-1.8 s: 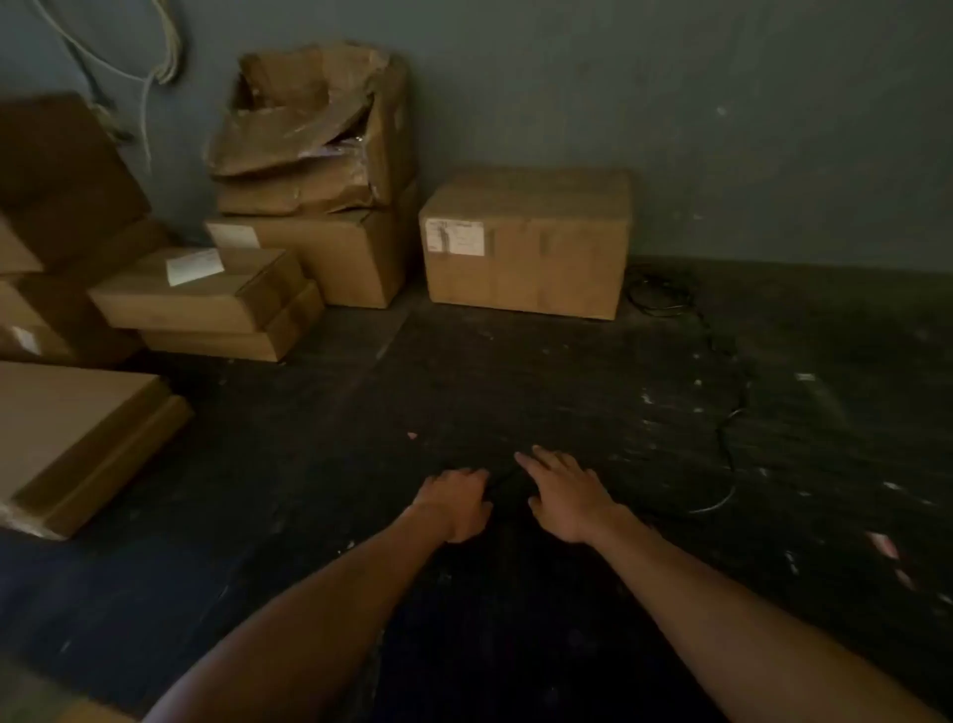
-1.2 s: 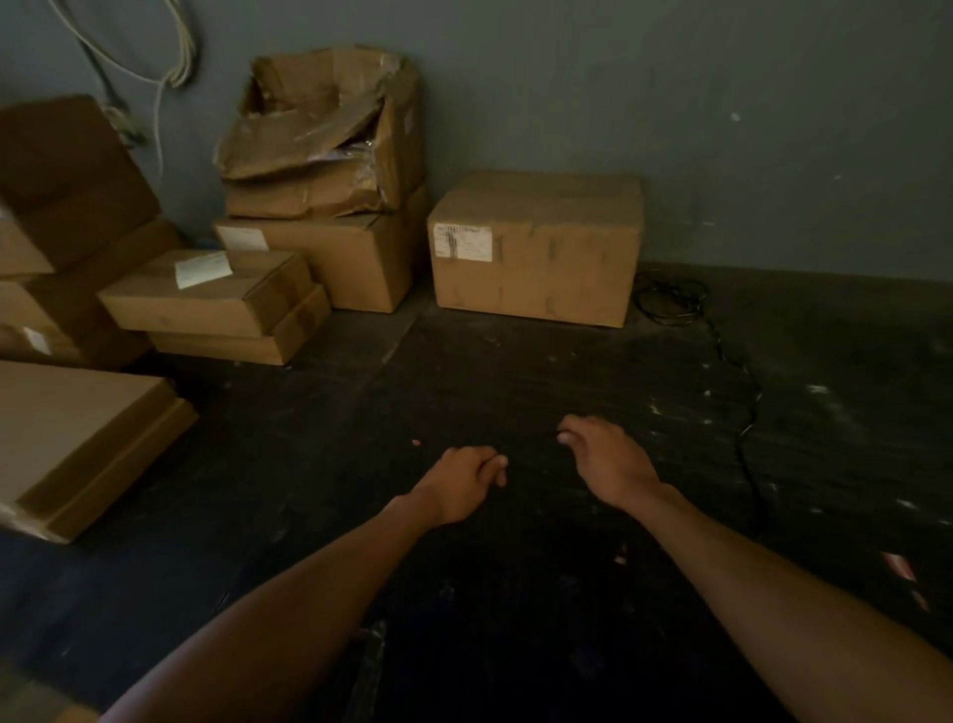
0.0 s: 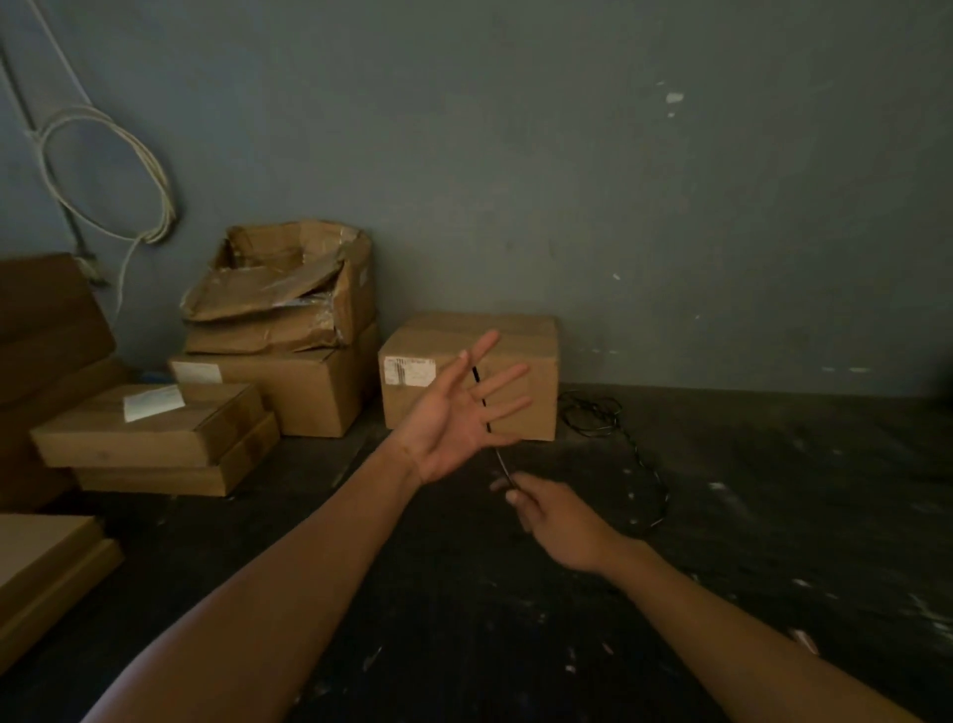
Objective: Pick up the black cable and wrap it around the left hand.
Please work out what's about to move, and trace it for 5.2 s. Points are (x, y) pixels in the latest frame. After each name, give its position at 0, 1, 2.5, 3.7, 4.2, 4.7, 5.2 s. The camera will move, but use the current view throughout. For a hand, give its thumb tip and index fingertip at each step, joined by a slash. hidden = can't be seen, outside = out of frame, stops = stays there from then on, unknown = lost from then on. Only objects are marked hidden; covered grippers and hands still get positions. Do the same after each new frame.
black cable: (633, 470) (561, 417) (467, 458) (516, 460) (485, 446) (491, 472) (513, 491)
left hand: (473, 354)/(502, 336) (528, 444)/(559, 440) (468, 386)/(495, 371) (519, 419)/(569, 405) (481, 390)/(510, 371) (498, 438)/(526, 429) (529, 458)/(562, 450)
right hand: (508, 490)/(487, 488) (545, 392)/(547, 395) (491, 493)/(496, 516) (533, 494)/(529, 514) (480, 514)/(478, 544) (509, 468)/(516, 477) (543, 421)/(541, 417)

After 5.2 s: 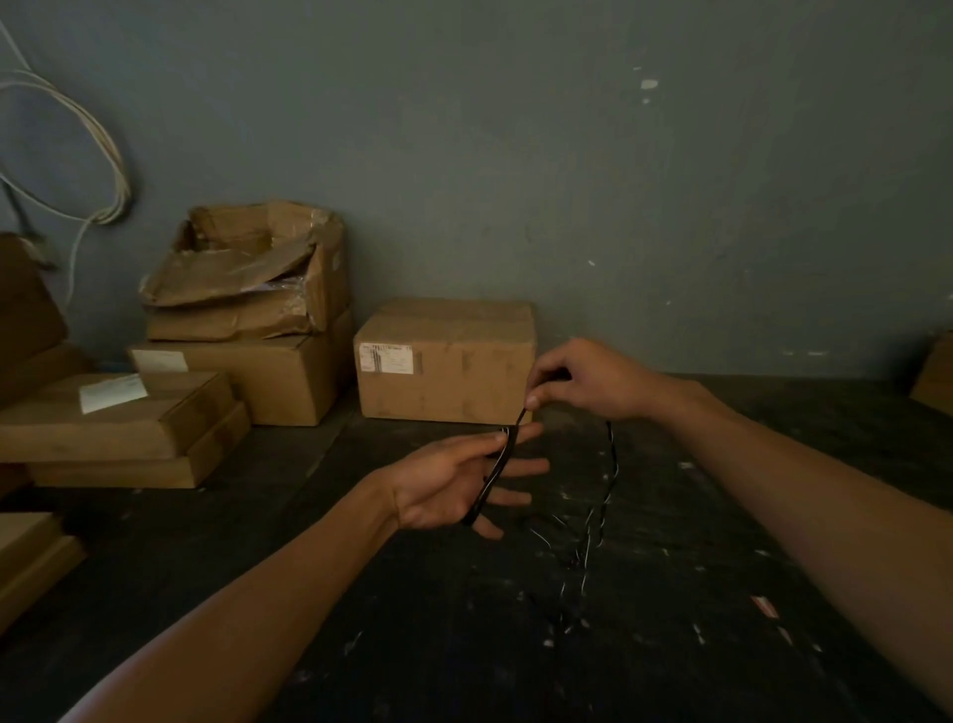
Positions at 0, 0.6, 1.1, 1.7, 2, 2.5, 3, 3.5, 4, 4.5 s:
black cable: (493, 474) (496, 417) (459, 396) (462, 428) (481, 461) (469, 438) (439, 356) (432, 366) (453, 433) (473, 463)
left hand: (509, 440)/(541, 432) (506, 369)/(550, 354) (456, 345)/(486, 328) (471, 387)/(498, 374) (499, 427)/(527, 427) (488, 399)/(535, 387) (431, 308)/(468, 285) (422, 322)/(443, 300) (462, 396)/(491, 382) (489, 426)/(523, 421)
right hand: (522, 403)/(521, 399) (513, 441)/(496, 452) (462, 474)/(443, 476) (493, 433)/(499, 434) (505, 410)/(514, 397) (523, 371)/(513, 381) (468, 433)/(449, 445) (448, 447)/(443, 461) (490, 394)/(497, 392) (505, 380)/(512, 367)

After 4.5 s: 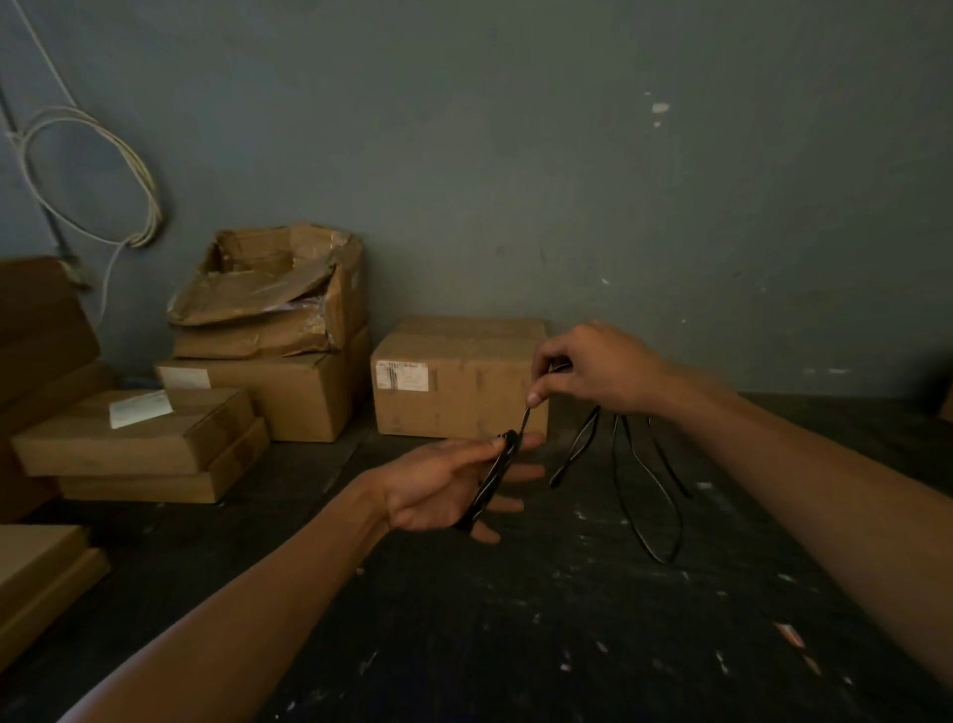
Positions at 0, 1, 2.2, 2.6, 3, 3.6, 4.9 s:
black cable: (490, 482) (467, 365) (494, 488) (503, 448) (495, 391) (433, 393) (483, 475)
left hand: (506, 445)/(539, 440) (458, 320)/(491, 297) (511, 456)/(544, 450) (512, 409)/(567, 397) (495, 343)/(543, 323) (428, 353)/(454, 337) (504, 432)/(561, 428)
right hand: (522, 399)/(528, 387) (476, 478)/(463, 492) (529, 394)/(535, 391) (541, 403)/(540, 418) (490, 461)/(481, 487) (463, 497)/(451, 514) (524, 400)/(537, 418)

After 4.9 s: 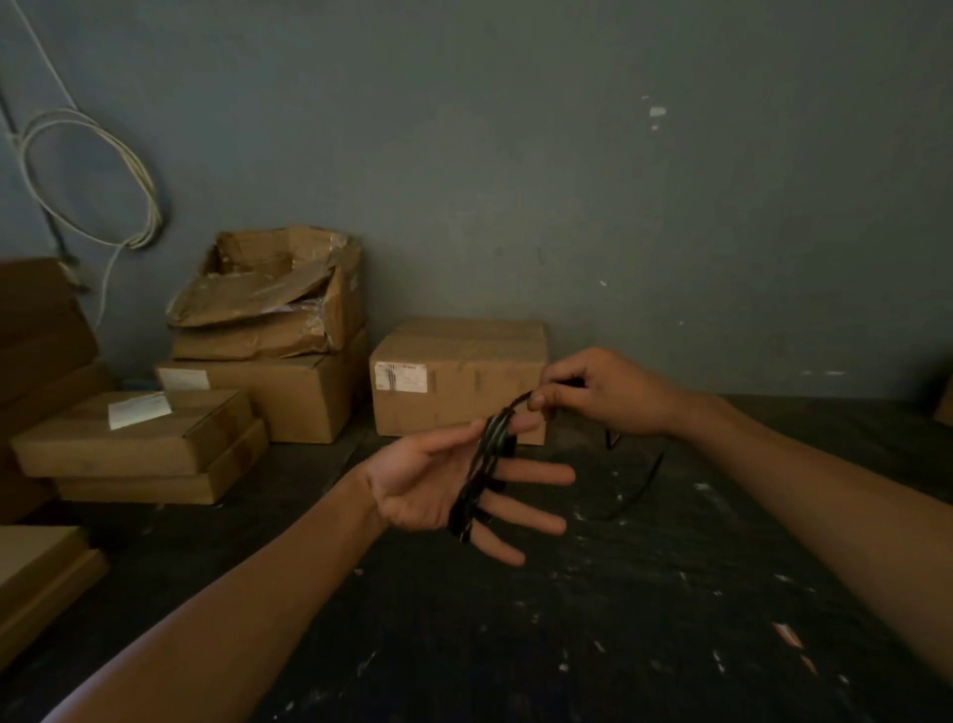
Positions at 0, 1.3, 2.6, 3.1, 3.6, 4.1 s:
black cable: (481, 474) (439, 344) (516, 502) (500, 393) (472, 372) (430, 401)
left hand: (502, 431)/(558, 428) (423, 303)/(447, 283) (532, 469)/(575, 463) (505, 350)/(559, 329) (464, 329)/(502, 310) (424, 361)/(448, 348)
right hand: (521, 400)/(534, 418) (481, 462)/(476, 486) (563, 382)/(567, 392) (519, 440)/(496, 451) (472, 474)/(460, 486) (487, 465)/(473, 483)

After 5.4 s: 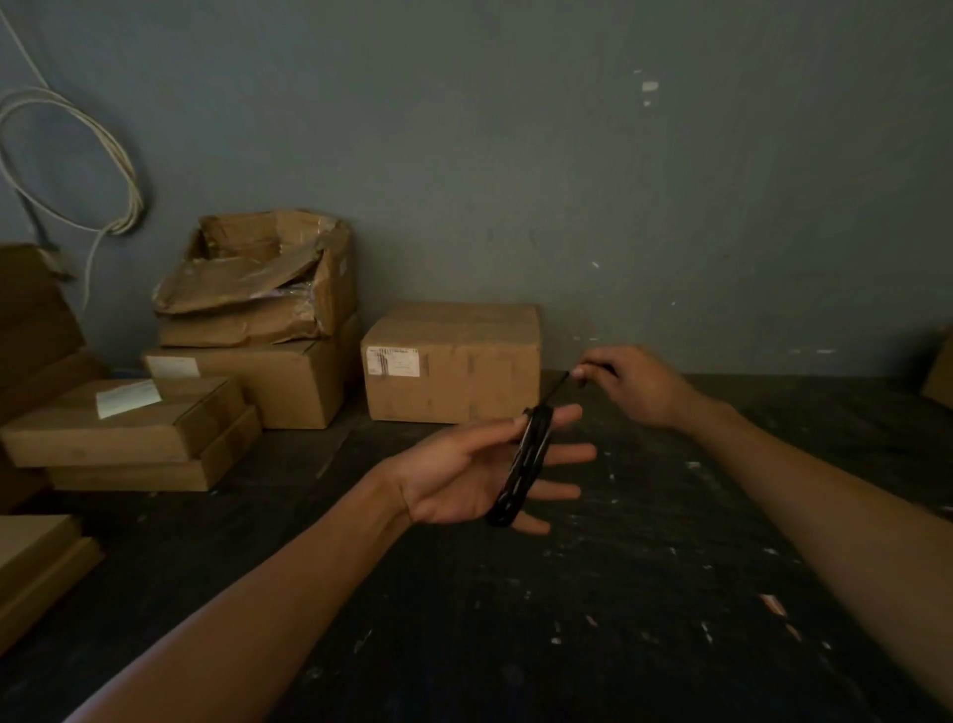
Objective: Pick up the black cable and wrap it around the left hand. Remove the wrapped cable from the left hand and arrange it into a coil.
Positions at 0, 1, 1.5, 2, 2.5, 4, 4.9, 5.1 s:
black cable: (523, 467) (466, 375) (458, 425) (497, 457) (507, 483) (511, 545) (574, 573) (600, 616)
left hand: (535, 429)/(580, 418) (459, 333)/(491, 314) (465, 400)/(490, 379) (507, 442)/(525, 468) (519, 472)/(528, 503) (500, 483)/(496, 454) (546, 525)/(561, 530) (574, 567)/(588, 573)
right hand: (574, 368)/(570, 384) (467, 493)/(461, 523) (490, 474)/(470, 472) (513, 459)/(499, 468) (521, 467)/(498, 485) (519, 507)/(506, 482) (590, 534)/(581, 527) (611, 578)/(603, 570)

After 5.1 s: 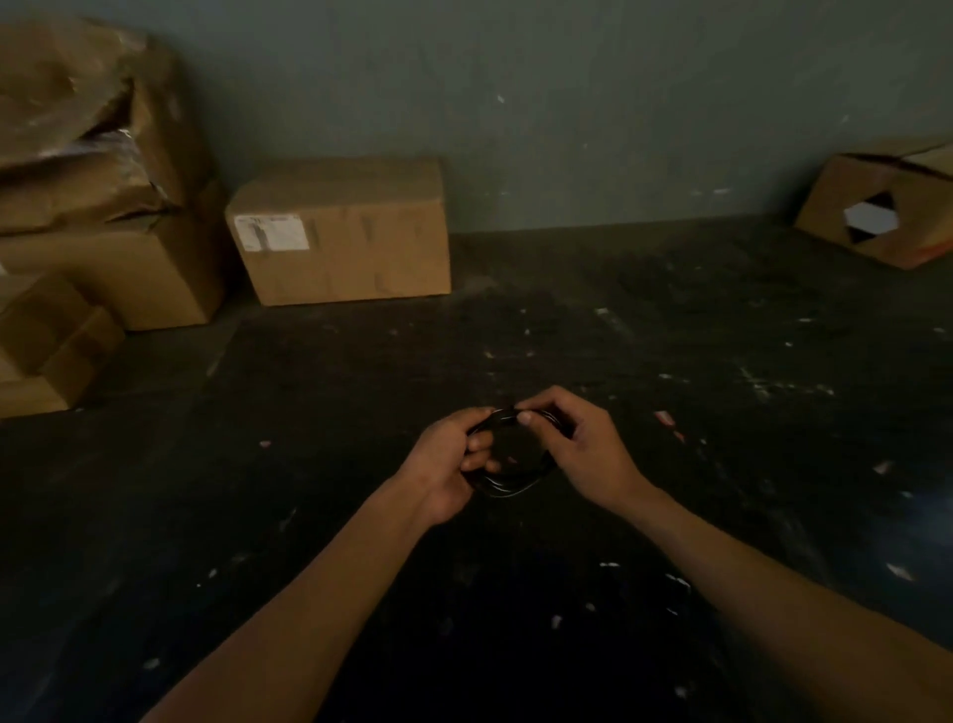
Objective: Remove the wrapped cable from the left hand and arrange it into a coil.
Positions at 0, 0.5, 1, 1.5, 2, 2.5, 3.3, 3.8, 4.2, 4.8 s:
black cable: (515, 452) (511, 516) (496, 494) (454, 405) (434, 342) (419, 296) (447, 288) (451, 295) (428, 305) (450, 319)
small black cable strap: hidden (615, 563) (526, 430) (452, 368) (426, 294) (421, 259) (416, 246) (422, 252) (418, 266) (443, 275)
left hand: (488, 414)/(502, 416) (496, 472)/(500, 477) (481, 441)/(486, 454) (440, 349)/(447, 374) (409, 283)/(417, 303) (409, 252)/(410, 259) (415, 245)/(416, 254) (420, 256)/(431, 269) (413, 273)/(416, 284) (435, 276)/(442, 296)
right hand: (524, 416)/(516, 410) (603, 582)/(616, 578) (536, 445)/(530, 426) (455, 375)/(452, 358) (442, 295)/(434, 291) (435, 274)/(436, 281) (428, 281)/(420, 284) (444, 290)/(428, 282) (443, 295)/(442, 279) (451, 273)/(454, 271)

